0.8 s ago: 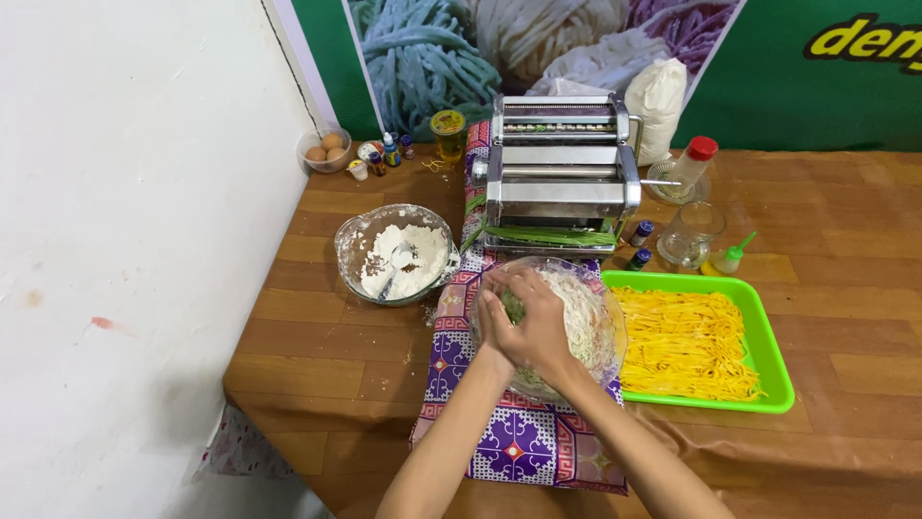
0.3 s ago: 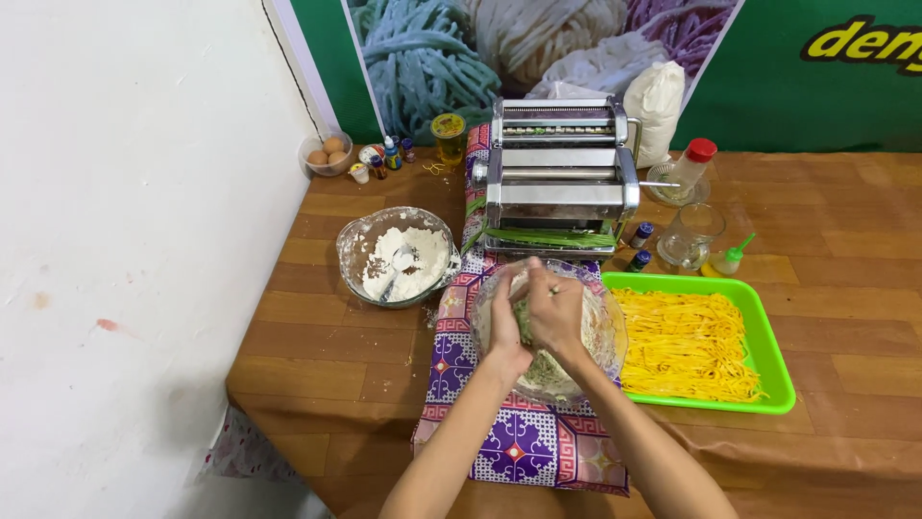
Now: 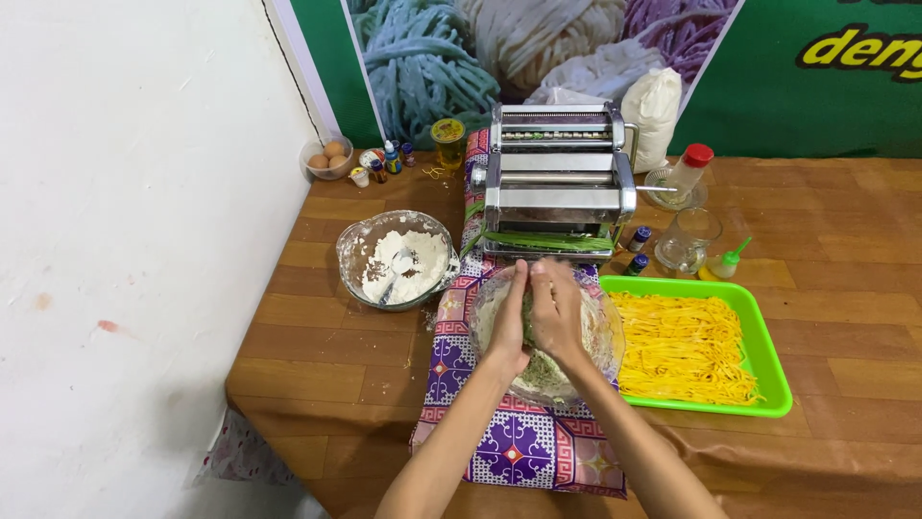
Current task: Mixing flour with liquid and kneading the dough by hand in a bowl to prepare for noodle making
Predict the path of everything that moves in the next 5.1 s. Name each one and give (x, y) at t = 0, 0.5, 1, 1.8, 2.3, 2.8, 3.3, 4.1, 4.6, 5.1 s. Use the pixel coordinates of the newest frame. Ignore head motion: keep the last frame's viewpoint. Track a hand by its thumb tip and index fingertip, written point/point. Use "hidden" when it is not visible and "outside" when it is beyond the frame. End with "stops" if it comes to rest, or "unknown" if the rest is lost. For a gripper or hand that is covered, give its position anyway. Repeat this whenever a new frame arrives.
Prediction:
green dough lump: (529, 314) (528, 310) (520, 302) (538, 308) (538, 308) (536, 314) (541, 309) (538, 306) (538, 308) (530, 285)
left hand: (518, 265)/(539, 274) (526, 275)/(544, 277) (484, 267)/(534, 268) (542, 281)/(553, 266) (563, 287)/(565, 301) (484, 254)/(510, 291) (512, 263)/(543, 248) (525, 267)/(550, 259) (524, 263)/(537, 269) (486, 264)/(521, 267)
right hand: (540, 265)/(537, 285) (536, 274)/(523, 266) (507, 305)/(511, 266) (571, 265)/(553, 300) (585, 269)/(560, 249) (563, 286)/(536, 255) (524, 289)/(528, 272) (554, 259)/(545, 267) (572, 261)/(548, 243) (548, 283)/(552, 260)

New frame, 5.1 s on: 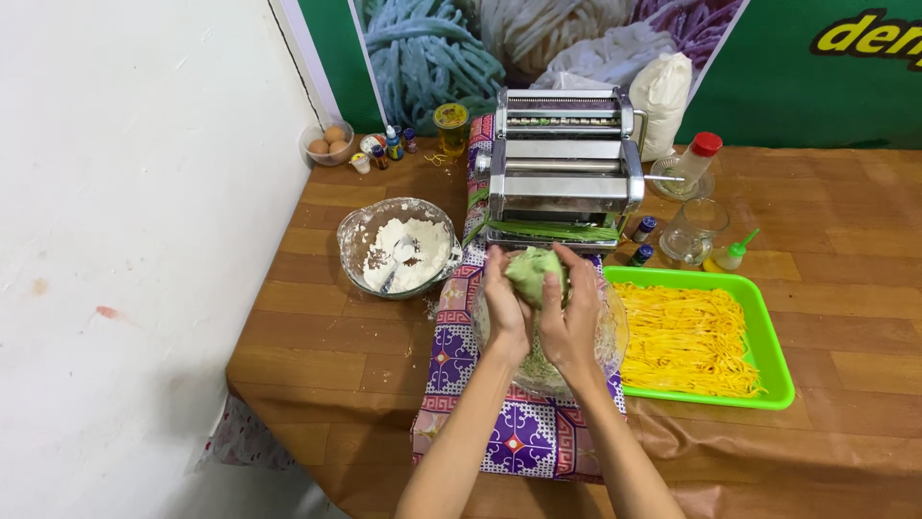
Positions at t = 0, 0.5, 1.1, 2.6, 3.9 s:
green dough lump: (534, 275) (543, 285) (546, 289) (542, 276) (546, 295)
left hand: (489, 253)/(525, 257) (528, 257)/(542, 267) (531, 255)/(537, 265) (533, 272)/(534, 271) (537, 288)/(543, 260)
right hand: (554, 274)/(558, 251) (556, 265)/(556, 281) (579, 254)/(570, 293) (551, 278)/(556, 271) (565, 272)/(561, 274)

